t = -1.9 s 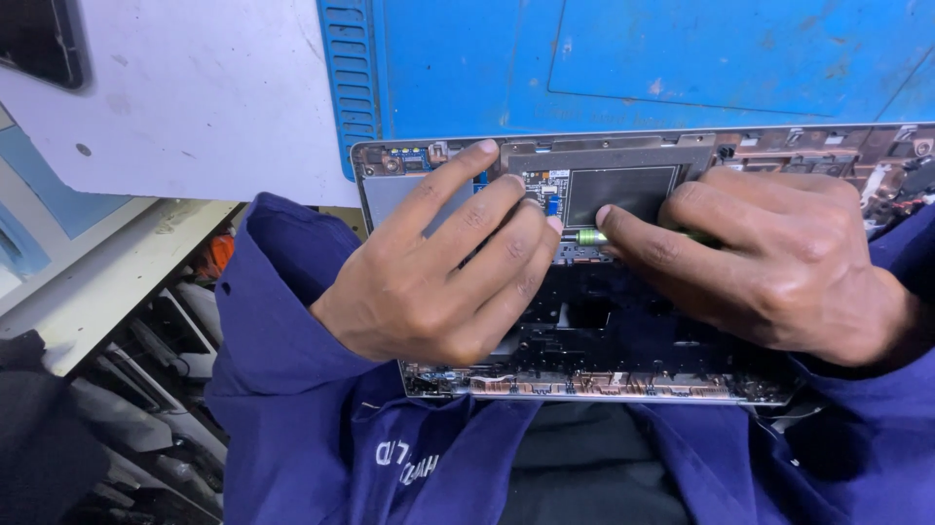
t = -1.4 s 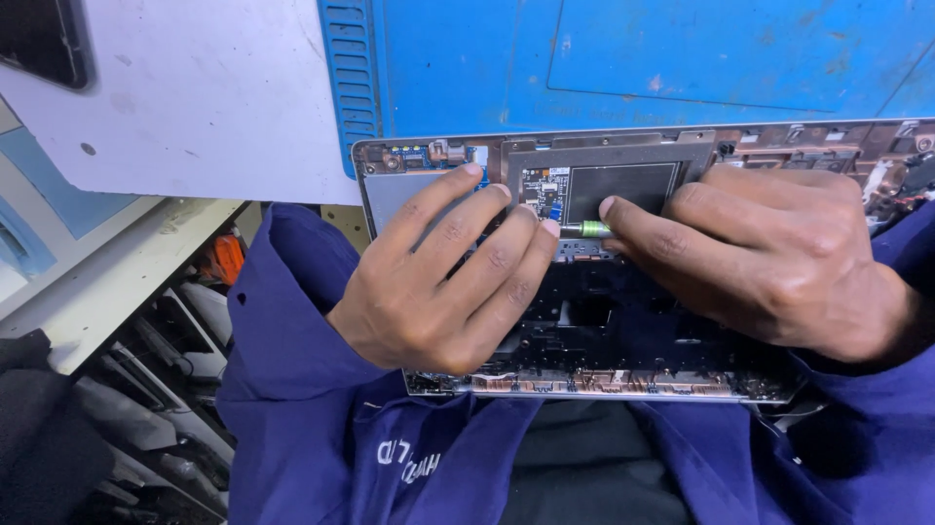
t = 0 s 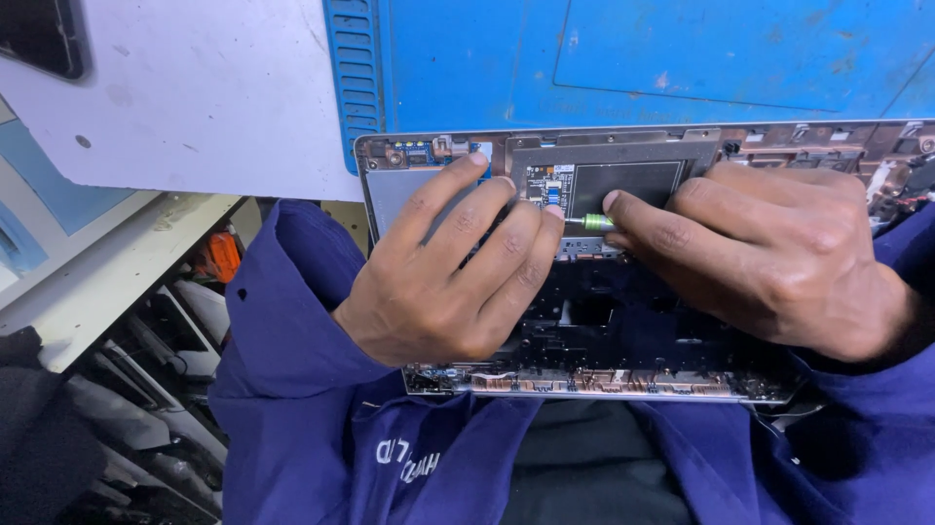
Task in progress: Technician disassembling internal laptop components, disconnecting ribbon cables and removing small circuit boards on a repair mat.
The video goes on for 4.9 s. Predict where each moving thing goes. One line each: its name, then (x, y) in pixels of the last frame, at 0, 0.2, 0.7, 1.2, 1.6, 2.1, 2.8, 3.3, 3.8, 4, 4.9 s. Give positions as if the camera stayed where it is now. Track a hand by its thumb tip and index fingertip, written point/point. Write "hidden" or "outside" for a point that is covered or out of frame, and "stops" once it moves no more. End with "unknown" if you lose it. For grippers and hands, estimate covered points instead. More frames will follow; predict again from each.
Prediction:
green-handled screwdriver: (611, 223) (611, 222) (612, 222) (614, 221) (626, 215) (617, 214) (617, 210) (616, 206) (614, 204) (621, 200) (648, 202)
left hand: (558, 221)/(554, 211) (554, 220)/(554, 212) (555, 222)/(553, 212) (560, 217)/(551, 203) (547, 200)/(549, 201) (539, 180)/(542, 195) (539, 169)/(540, 182) (536, 173)/(541, 190) (545, 202)/(540, 196) (549, 199)/(539, 194) (554, 239)/(554, 216)
right hand: (620, 223)/(620, 204) (618, 224)/(621, 205) (619, 223)/(619, 201) (619, 223)/(624, 203) (627, 226)/(638, 196) (622, 220)/(626, 193) (622, 213)/(625, 189) (619, 211)/(622, 184) (618, 209)/(625, 181) (625, 211)/(628, 178) (635, 219)/(646, 181)

